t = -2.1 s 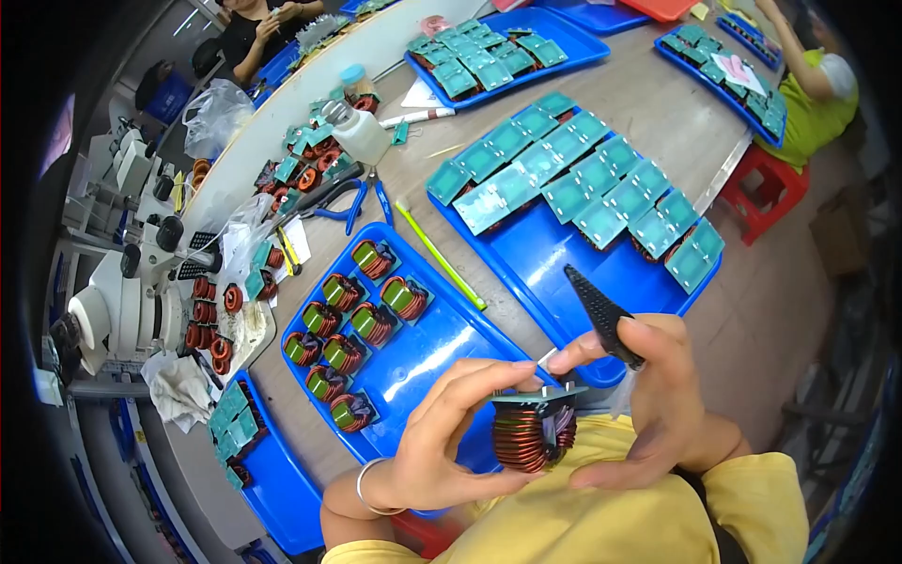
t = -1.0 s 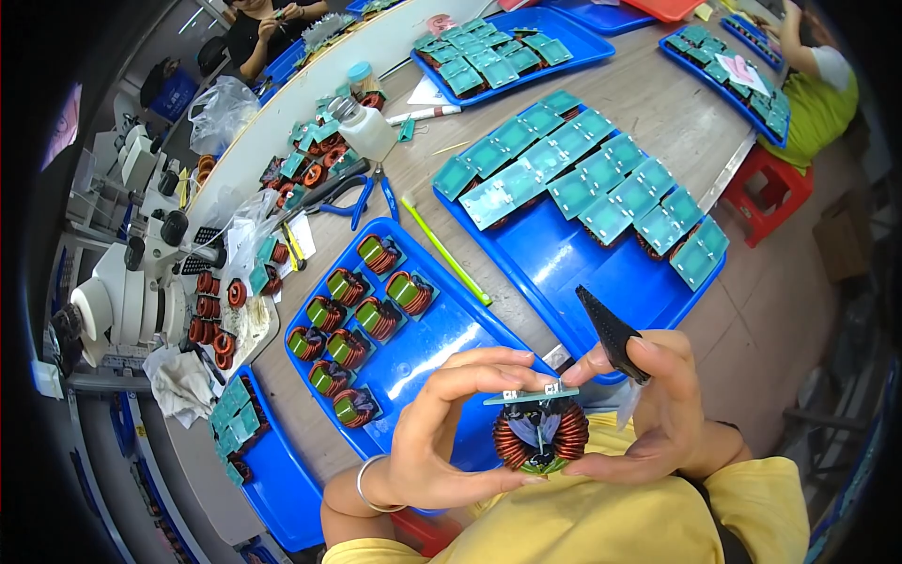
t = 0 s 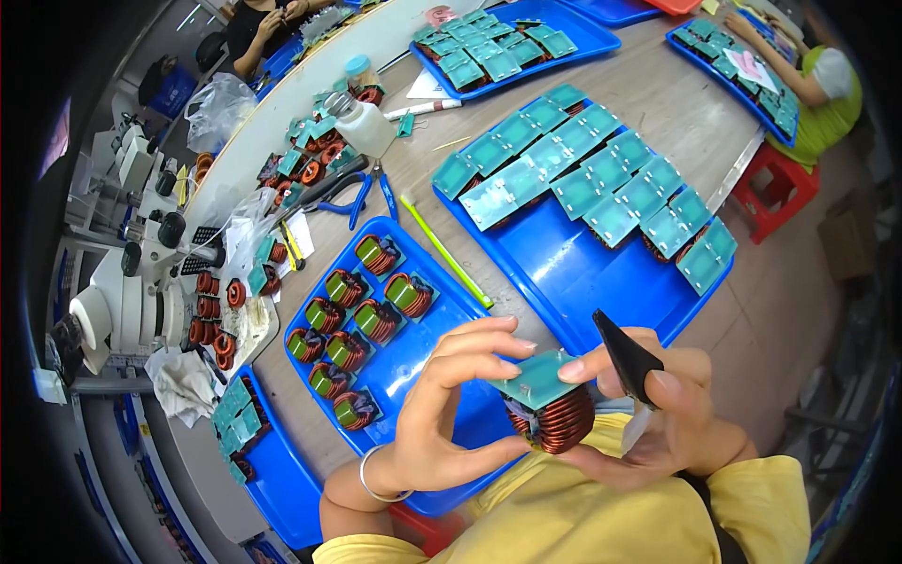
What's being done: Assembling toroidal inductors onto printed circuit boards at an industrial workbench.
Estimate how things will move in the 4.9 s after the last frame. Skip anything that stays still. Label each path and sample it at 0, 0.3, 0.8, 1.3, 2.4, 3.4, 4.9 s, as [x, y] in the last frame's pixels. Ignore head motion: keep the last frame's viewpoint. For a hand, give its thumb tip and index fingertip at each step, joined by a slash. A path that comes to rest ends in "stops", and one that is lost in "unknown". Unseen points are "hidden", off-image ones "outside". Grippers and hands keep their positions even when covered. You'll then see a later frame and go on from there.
black pointed hand tool: [627, 358] [629, 349] [623, 327] [591, 432] [574, 418] [569, 402] [566, 409]
toroidal inductor on green circuit board: [547, 405] [547, 405] [553, 418] [528, 409] [520, 414] stops
left hand: [537, 444]/[516, 368] [533, 448]/[511, 373] [534, 476]/[520, 373] [544, 457]/[522, 372] stops
right hand: [556, 451]/[609, 385] [555, 452]/[618, 379] [556, 463]/[622, 347] [592, 455]/[604, 439] [584, 432]/[587, 422] [582, 420]/[587, 405] [580, 424]/[583, 411]

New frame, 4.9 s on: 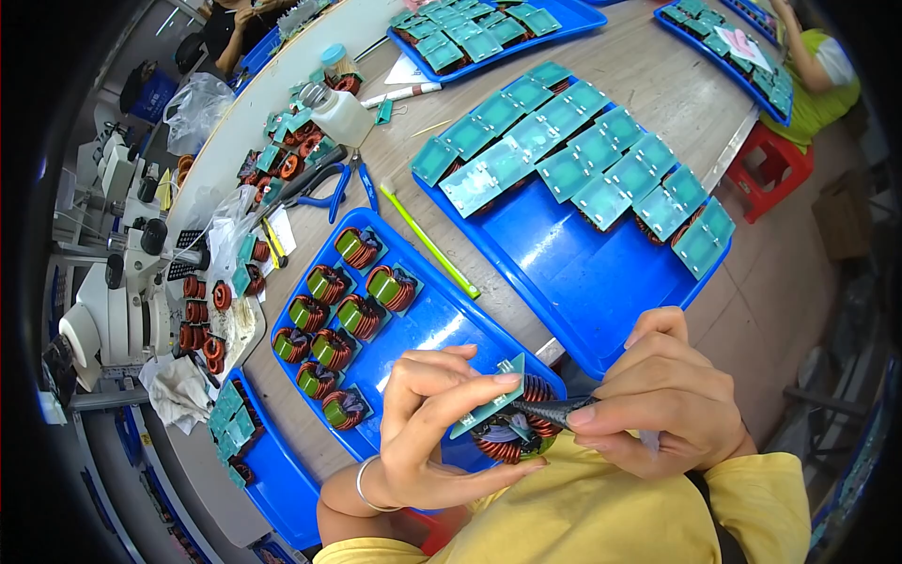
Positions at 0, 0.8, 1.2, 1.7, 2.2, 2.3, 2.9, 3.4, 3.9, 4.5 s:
black pointed hand tool: [555, 412] [561, 272] [520, 282] [638, 243] [690, 220] [693, 220] [742, 252] [733, 251] [663, 287] [621, 354]
toroidal inductor on green circuit board: [507, 415] [535, 382] [506, 394] [382, 393] [366, 383] stops
toroidal inductor on green circuit board: [600, 203] [600, 203] [600, 203] [600, 203] [600, 203] [600, 203] [600, 203] [606, 213] [555, 410] [539, 463]
left hand: [534, 460]/[507, 383] [533, 440]/[483, 317] [512, 412]/[507, 371] [403, 408]/[368, 376] [386, 402]/[347, 370] [384, 400]/[340, 370] [605, 234]/[585, 174] [595, 246]/[606, 198] [521, 417]/[527, 347] [557, 508]/[505, 420]
right hand: [572, 425]/[573, 415] [548, 424]/[573, 262] [523, 402]/[527, 268] [647, 322]/[646, 231] [695, 288]/[695, 208] [698, 283]/[698, 206] [761, 280]/[749, 242] [750, 280]/[740, 245] [631, 427]/[670, 274] [581, 461]/[622, 367]

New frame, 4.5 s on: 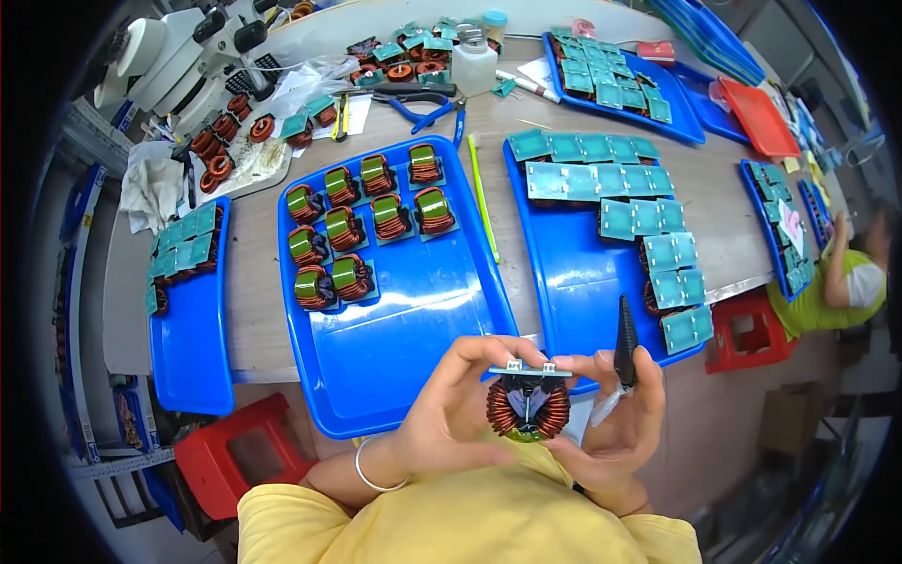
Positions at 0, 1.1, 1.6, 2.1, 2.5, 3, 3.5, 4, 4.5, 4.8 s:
black pointed hand tool: [626, 345] [635, 355] [633, 341] [652, 348] [692, 330] [596, 330] [582, 335] [581, 338] [614, 343] [621, 354]
toroidal inductor on green circuit board: [528, 402] [537, 425] [542, 421] [566, 409] [543, 394] [533, 393] [532, 392] [528, 395] [542, 396] [552, 396]
left hand: [512, 462]/[507, 354] [540, 483]/[544, 380] [548, 488]/[548, 371] [550, 457]/[552, 362] [541, 454]/[542, 329] [534, 454]/[529, 342] [527, 450]/[503, 344] [522, 454]/[494, 344] [523, 454]/[500, 344] [522, 451]/[510, 343]
right hand: [534, 438]/[632, 347] [540, 467]/[645, 355] [543, 472]/[643, 344] [547, 455]/[661, 346] [614, 454]/[699, 329] [536, 442]/[607, 329] [519, 443]/[605, 334] [514, 442]/[599, 336] [519, 450]/[635, 339] [524, 450]/[618, 359]

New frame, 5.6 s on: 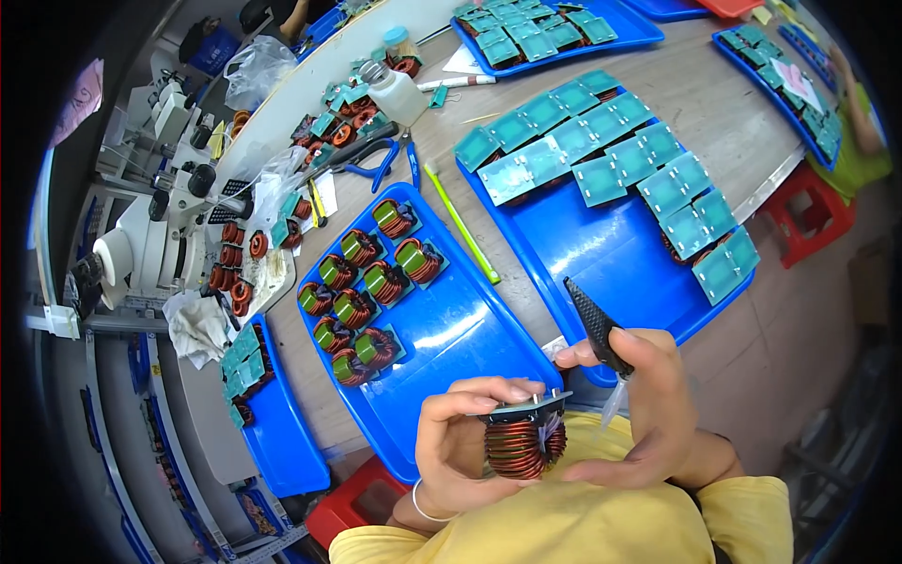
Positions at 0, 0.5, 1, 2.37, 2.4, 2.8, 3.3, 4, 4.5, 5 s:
black pointed hand tool: [598, 327] [560, 350] [577, 357] [607, 362] [608, 362] [604, 368] [554, 370] [574, 368] [587, 368] [658, 303]
toroidal inductor on green circuit board: [524, 436] [520, 433] [523, 441] [548, 431] [548, 430] [554, 432] [531, 430] [527, 462] [545, 462] [311, 445]
left hand: [546, 477]/[488, 406] [533, 474]/[468, 395] [528, 491]/[474, 403] [552, 469]/[516, 388] [554, 468]/[519, 387] [551, 462]/[532, 377] [483, 433]/[525, 363] [454, 450]/[544, 382] [447, 453]/[545, 395] [376, 431]/[388, 342]
right hand: [555, 470]/[603, 338] [542, 468]/[569, 355] [547, 459]/[584, 364] [543, 469]/[600, 385] [541, 469]/[599, 385] [537, 470]/[596, 393] [520, 469]/[556, 408] [542, 468]/[574, 392] [548, 473]/[592, 390] [590, 472]/[656, 347]

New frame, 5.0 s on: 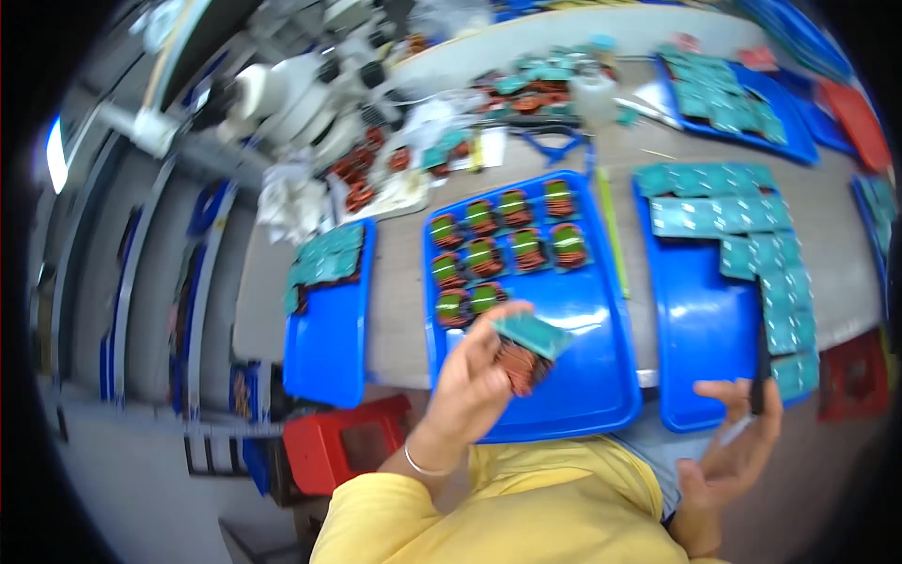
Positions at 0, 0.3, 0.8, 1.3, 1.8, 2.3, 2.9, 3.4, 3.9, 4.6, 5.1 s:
black pointed hand tool: [760, 360] [744, 356] [792, 339] [814, 351] [772, 333] [724, 339] [714, 372] [720, 379] [729, 386] [738, 403] [736, 408]
toroidal inductor on green circuit board: [526, 352] [333, 317] [296, 308] [294, 303] [311, 305] stops
toroidal inductor on green circuit board: [789, 378] [789, 378] [789, 378] [789, 378] [719, 376] [645, 429] [643, 430] [645, 433] [643, 439] [656, 441] [658, 444]
left hand: [497, 375]/[520, 302] [338, 332]/[312, 295] [301, 323]/[292, 297] [281, 306]/[272, 280] [621, 410]/[625, 346] [633, 472]/[639, 393] [628, 483]/[634, 392] [630, 481]/[637, 397] [619, 503]/[638, 391] stops
right hand: [647, 485]/[748, 392] [679, 450]/[752, 351] [729, 402]/[797, 336] [757, 391]/[816, 357] [711, 390]/[776, 333] [661, 441]/[732, 334] [630, 475]/[721, 374] [631, 466]/[724, 380] [626, 478]/[733, 389] [618, 490]/[727, 414] [619, 492]/[730, 417]

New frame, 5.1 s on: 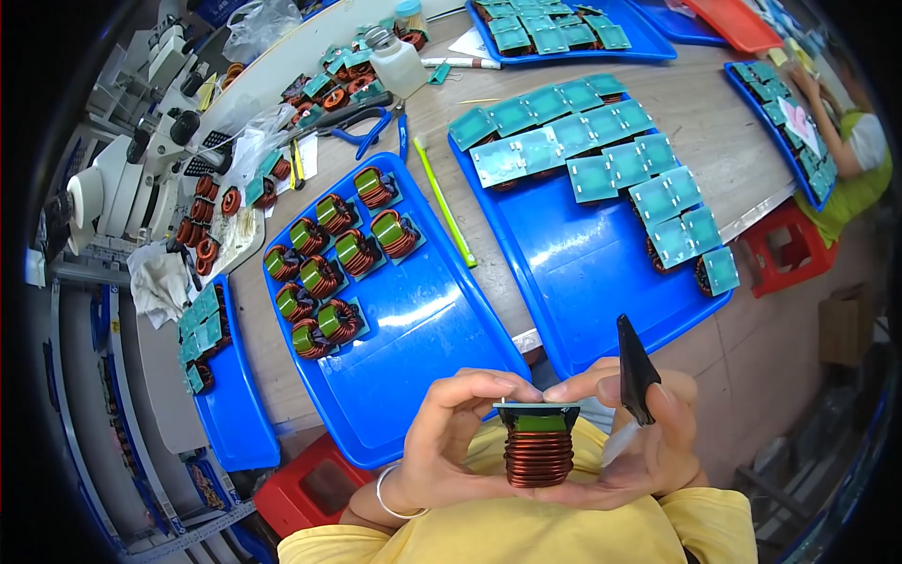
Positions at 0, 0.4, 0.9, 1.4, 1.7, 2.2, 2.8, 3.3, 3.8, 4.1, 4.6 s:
black pointed hand tool: [636, 371] [622, 329] [564, 340] [591, 354] [595, 353] [577, 349] [551, 304] [623, 279] [592, 312] [603, 342] [625, 351]
toroidal inductor on green circuit board: [538, 443] [509, 422] [513, 426] [517, 429] [517, 425] [509, 421] [510, 405] [503, 411] [518, 425] [525, 430] [535, 429]
left hand: [542, 496]/[500, 386] [532, 484]/[484, 354] [529, 473]/[499, 377] [524, 470]/[494, 387] [529, 471]/[489, 380] [525, 458]/[494, 393] [522, 433]/[536, 433] [527, 449]/[478, 380] [520, 482]/[487, 371] [517, 485]/[497, 378] [532, 465]/[530, 370]
right hand: [526, 492]/[622, 395] [538, 477]/[619, 341] [524, 466]/[576, 347] [532, 456]/[600, 363] [533, 455]/[603, 359] [533, 455]/[580, 355] [537, 420]/[564, 298] [601, 382]/[634, 272] [531, 475]/[606, 307] [528, 477]/[599, 350] [524, 472]/[644, 361]

